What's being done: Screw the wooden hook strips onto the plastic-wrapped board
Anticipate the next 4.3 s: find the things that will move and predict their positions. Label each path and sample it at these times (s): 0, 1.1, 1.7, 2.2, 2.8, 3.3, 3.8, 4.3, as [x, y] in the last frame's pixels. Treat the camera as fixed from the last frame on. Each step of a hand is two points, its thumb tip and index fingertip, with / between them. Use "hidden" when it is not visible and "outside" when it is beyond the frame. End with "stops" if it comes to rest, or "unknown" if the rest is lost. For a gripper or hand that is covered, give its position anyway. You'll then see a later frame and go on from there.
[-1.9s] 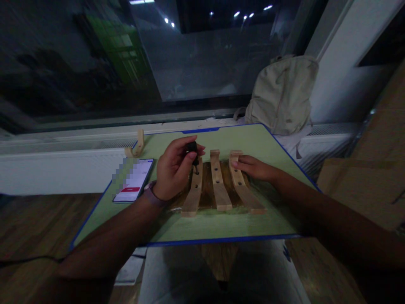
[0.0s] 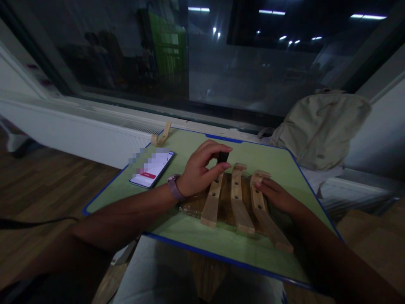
left hand: [231, 167]/[233, 151] [223, 160]/[235, 143] [222, 159]/[231, 145] [222, 162]/[233, 146] [224, 162]/[238, 146] [227, 163]/[239, 145] [224, 164]/[228, 143] [220, 159]/[224, 139]
right hand: [250, 182]/[248, 190] [250, 182]/[248, 190] [250, 182]/[250, 192] [251, 182]/[251, 193] [252, 181]/[248, 191] [253, 181]/[245, 186] [250, 183]/[244, 188] [248, 183]/[242, 184]

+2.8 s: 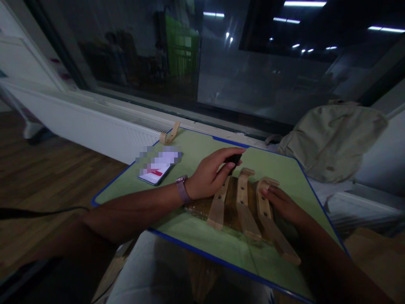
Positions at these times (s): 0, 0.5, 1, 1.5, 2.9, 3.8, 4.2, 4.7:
black-handled screwdriver: [232, 163] [236, 163] [231, 163] [227, 162] [226, 160] stops
plastic-wrapped board with wooden hooks: [232, 206] [231, 208] [226, 204] [224, 202] [225, 201] [229, 202] [227, 201] [225, 200]
left hand: [234, 166]/[249, 152] [236, 167]/[250, 151] [232, 168]/[239, 148] [229, 162]/[234, 143] [227, 163]/[233, 143] [227, 160]/[232, 146] [222, 156]/[226, 140] [225, 161]/[228, 145]
right hand: [259, 188]/[253, 197] [259, 188]/[249, 192] [256, 189]/[249, 193] [254, 189]/[247, 189] [254, 189]/[246, 190] [263, 187]/[249, 189] [256, 189]/[247, 191] [255, 190]/[244, 188]

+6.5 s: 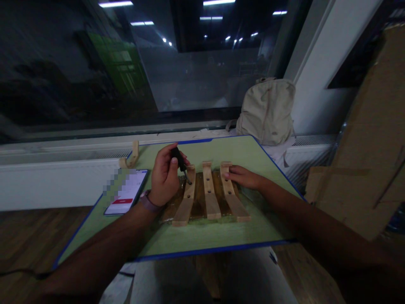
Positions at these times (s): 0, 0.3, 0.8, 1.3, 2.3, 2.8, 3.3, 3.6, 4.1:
black-handled screwdriver: [181, 162] [170, 159] [182, 163] [182, 165] [167, 159] [157, 169] [158, 198] [160, 198] [147, 184]
left hand: [178, 159]/[177, 145] [166, 154]/[165, 143] [196, 168]/[191, 160] [194, 168]/[190, 166] [177, 154]/[176, 157] [158, 172]/[161, 174] [160, 203]/[163, 198] [162, 201]/[163, 203] [164, 182]/[162, 184]

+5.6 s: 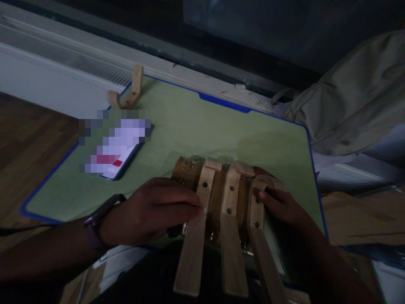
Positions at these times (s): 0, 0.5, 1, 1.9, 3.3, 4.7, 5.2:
black-handled screwdriver: [175, 230] [182, 232] [179, 229] [180, 223] hidden [207, 227] [213, 251]
plastic-wrapped board with wooden hooks: [216, 207] hidden hidden [216, 202] [212, 187] [213, 190] [212, 192]
left hand: [192, 212]/[200, 218] [201, 210]/[204, 221] [196, 210]/[199, 221] [189, 206]/[202, 221] unknown

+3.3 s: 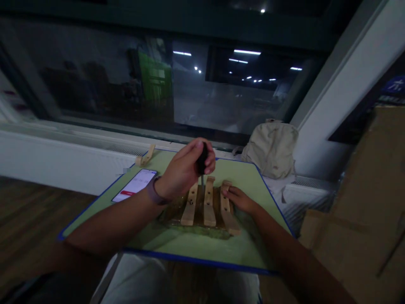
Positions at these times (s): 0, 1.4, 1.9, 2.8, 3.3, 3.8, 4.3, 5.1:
black-handled screwdriver: [202, 162] [190, 177] [191, 178] [193, 178] [197, 180] [199, 180] [198, 180] [185, 176]
left hand: [208, 138]/[209, 151] [190, 145]/[193, 175] [200, 155]/[197, 177] [198, 177]/[206, 167] [203, 185]/[203, 173] [203, 185]/[206, 176] [203, 176]/[207, 171] [187, 179]/[182, 160]

